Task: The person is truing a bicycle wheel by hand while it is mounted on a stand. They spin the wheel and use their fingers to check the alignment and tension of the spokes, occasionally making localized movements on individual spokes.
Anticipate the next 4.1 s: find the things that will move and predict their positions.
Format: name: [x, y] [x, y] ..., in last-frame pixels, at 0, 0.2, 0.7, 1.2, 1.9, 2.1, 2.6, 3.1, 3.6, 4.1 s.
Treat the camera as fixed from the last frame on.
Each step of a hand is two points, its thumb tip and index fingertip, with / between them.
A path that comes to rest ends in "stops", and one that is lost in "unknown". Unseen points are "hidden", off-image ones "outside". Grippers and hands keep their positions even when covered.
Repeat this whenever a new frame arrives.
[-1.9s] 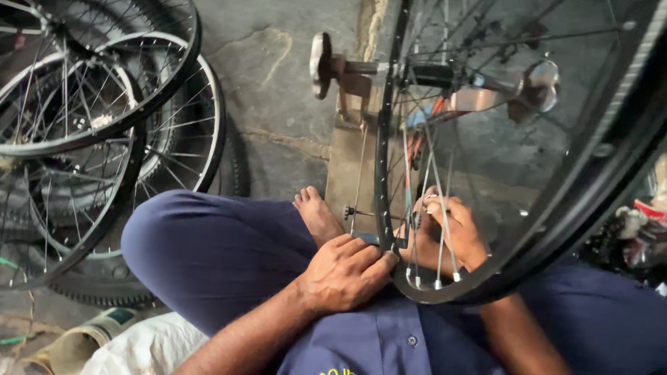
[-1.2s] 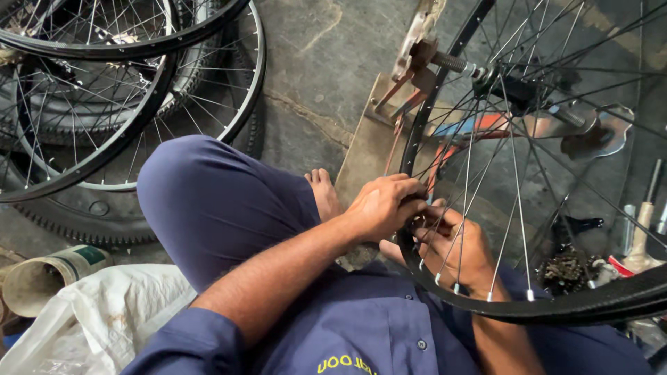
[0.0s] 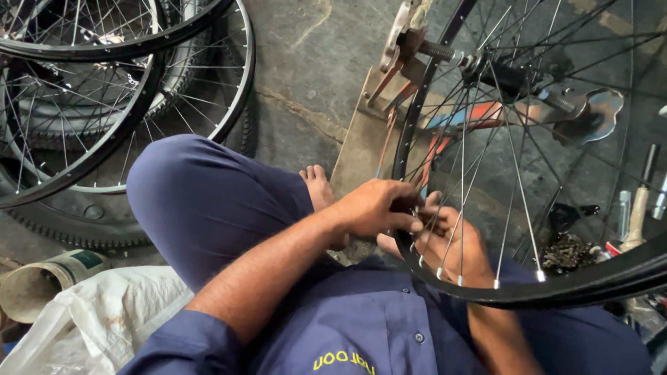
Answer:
black spoked bicycle wheel: [507, 78] [502, 80] [501, 77] [508, 81] [505, 79] [504, 81] [493, 84] [501, 86] [505, 82] [495, 84]
small round metal spoke wrench: [417, 214] [418, 215] [422, 239] [412, 211] [419, 222] [421, 218] [424, 245] [419, 240] [414, 219] [417, 214]
left hand: [417, 224]/[418, 204] [423, 227]/[412, 207] [417, 247]/[429, 237] [422, 224]/[415, 203] [422, 239]/[410, 216] [437, 231]/[416, 211] [429, 269]/[441, 248] [415, 193]/[417, 180] [417, 204]/[419, 191] [428, 214]/[409, 201]
right hand: [419, 234]/[416, 220] [410, 246]/[414, 235] [417, 277]/[426, 268] [409, 269]/[419, 261] [419, 277]/[435, 273] [409, 271]/[424, 262] [439, 284]/[447, 272] [423, 238]/[417, 225] [411, 219]/[415, 208] [408, 256]/[414, 252]

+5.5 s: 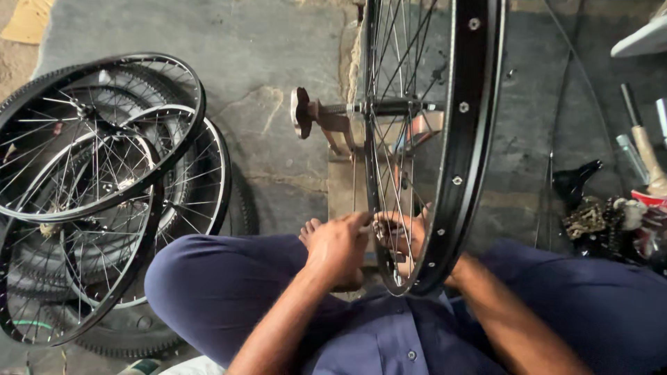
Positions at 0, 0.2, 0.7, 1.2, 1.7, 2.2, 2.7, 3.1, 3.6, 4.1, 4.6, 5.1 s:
black spoked bicycle wheel: [401, 107] [396, 117] [400, 113] [400, 113] [400, 113] [401, 112] [401, 116] [403, 115] [401, 114] [417, 107] [409, 105] [406, 106]
small round metal spoke wrench: [379, 225] [392, 213] [420, 211] [421, 213] [431, 221] [420, 241] [425, 244] [424, 240] [429, 229] [400, 222] [394, 227] [380, 236]
left hand: [376, 237]/[370, 220] [399, 282]/[387, 253] [376, 290]/[375, 266] [381, 296]/[381, 266] [381, 296]/[382, 265] [381, 297]/[382, 266] [387, 305]/[386, 280] [387, 304]/[389, 279] [398, 312]/[392, 283] [388, 213]/[370, 185] [386, 218]/[374, 191] [385, 220]/[375, 194]
right hand: [393, 256]/[382, 228] [384, 258]/[387, 224] [421, 222]/[423, 202] [420, 222]/[421, 204] [429, 221]/[424, 209] [420, 229]/[418, 248] [423, 224]/[417, 235] [426, 236]/[420, 227] [421, 231]/[423, 220] [405, 220]/[397, 217] [382, 260]/[386, 232] [357, 276]/[359, 243]

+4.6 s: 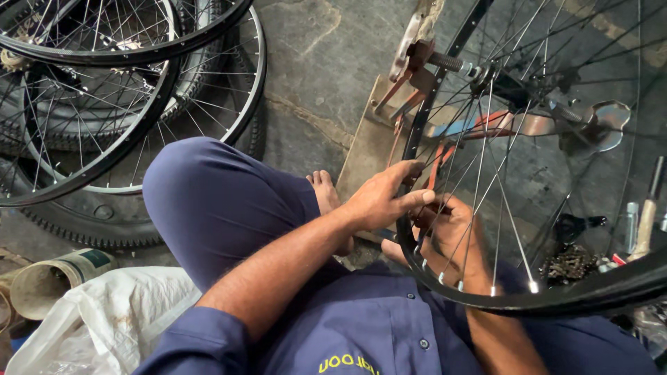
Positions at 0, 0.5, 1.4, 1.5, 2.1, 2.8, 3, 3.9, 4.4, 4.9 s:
small round metal spoke wrench: [428, 208] [426, 214] [423, 221] [420, 220] [425, 220] [438, 206] [421, 209] [422, 209] [418, 215] [420, 215]
left hand: [429, 197]/[419, 164] [431, 199]/[420, 167] [425, 204]/[428, 192] [425, 203]/[428, 191] [427, 227]/[410, 205] [434, 205]/[426, 200] [427, 196]/[422, 188] stops
right hand: [403, 236]/[417, 210] [388, 245]/[399, 213] [421, 219]/[420, 207] [418, 221]/[423, 210] [432, 230]/[435, 220] [437, 211]/[439, 197] [426, 221]/[424, 204] [415, 222]/[424, 206] [407, 236]/[420, 211] [415, 224]/[417, 208]

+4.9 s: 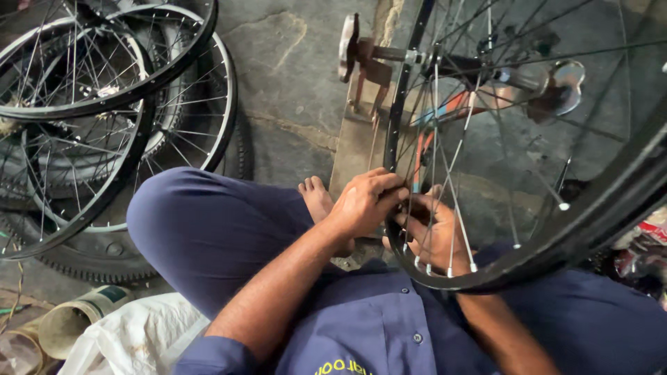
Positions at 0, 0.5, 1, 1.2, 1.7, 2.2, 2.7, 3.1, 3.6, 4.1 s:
black spoked bicycle wheel: [461, 67] [466, 64] [465, 67] [467, 66] [459, 69] [457, 64] [454, 79] [443, 76] [471, 68] [449, 72]
small round metal spoke wrench: [403, 209] [410, 207] [412, 203] [416, 202] [406, 210] [408, 231] [424, 258] [396, 214] [422, 185] [438, 188]
left hand: [403, 194]/[400, 187] [403, 201]/[404, 194] [404, 202]/[407, 188] [405, 203]/[409, 188] [412, 205]/[396, 197] [409, 249]/[404, 232] [410, 260]/[426, 248] [394, 223]/[386, 206] [440, 306]/[428, 269] [379, 261]/[388, 234]
right hand: [400, 219]/[400, 203] [403, 221]/[405, 207] [410, 213]/[406, 205] [390, 235]/[407, 217] [401, 245]/[406, 237] [413, 272]/[420, 261] [426, 294]/[431, 273] [400, 227]/[406, 205] [411, 197]/[412, 178] [432, 197]/[438, 176]

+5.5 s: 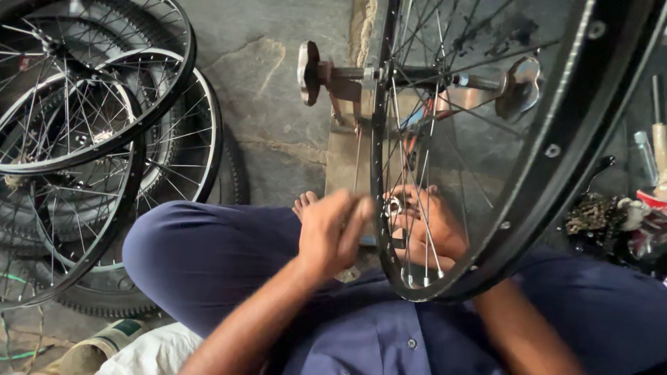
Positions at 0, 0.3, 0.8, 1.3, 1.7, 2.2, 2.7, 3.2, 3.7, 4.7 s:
small round metal spoke wrench: [393, 206] [397, 202] [393, 203] [389, 208] [398, 211] [397, 211] [395, 220] [391, 217] [393, 222] [395, 250]
left hand: [371, 215]/[366, 203] [391, 195]/[372, 162] [391, 200]/[373, 165] [391, 203]/[373, 167] [394, 210]/[375, 165] [393, 214]/[381, 168] [384, 200]/[387, 189] [381, 202]/[384, 193] [395, 234]/[381, 215] [392, 260]/[405, 234]
right hand: [400, 211]/[389, 201] [403, 191]/[389, 201] [388, 200]/[379, 202] [369, 239]/[379, 223] [377, 242]/[383, 232] [387, 243]/[376, 225] [393, 225]/[386, 216] [387, 227]/[383, 212] [400, 247]/[397, 227] [404, 287]/[410, 276]

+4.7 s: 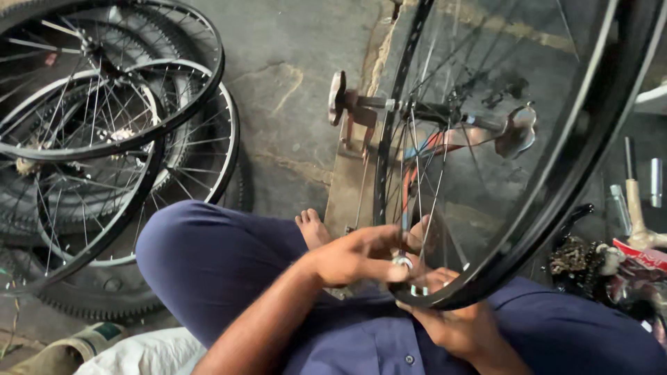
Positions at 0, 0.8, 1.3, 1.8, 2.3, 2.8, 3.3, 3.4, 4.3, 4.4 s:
black spoked bicycle wheel: [432, 111] [448, 109] [435, 110] [432, 112] [432, 112] [440, 109] [449, 111] [447, 110] [431, 110] [431, 109]
small round metal spoke wrench: [402, 264] [396, 220] [424, 214] [423, 214] [423, 217] [421, 238] [420, 253] [420, 252] [416, 242] [414, 240]
left hand: [399, 272]/[412, 250] [421, 271]/[416, 245] [372, 281]/[379, 255] [378, 291]/[384, 260] [381, 292]/[384, 261] [393, 223]/[388, 197] [454, 209]/[447, 143] [435, 241]/[447, 170] [389, 310]/[377, 262] [392, 304]/[384, 268]
right hand: [406, 302]/[413, 291] [415, 218]/[393, 211] [422, 224]/[424, 204] [421, 224]/[423, 205] [420, 225]/[422, 206] [417, 251]/[412, 237] [418, 230]/[406, 234] [419, 227]/[407, 232] [424, 222]/[410, 235] [423, 222]/[409, 237]

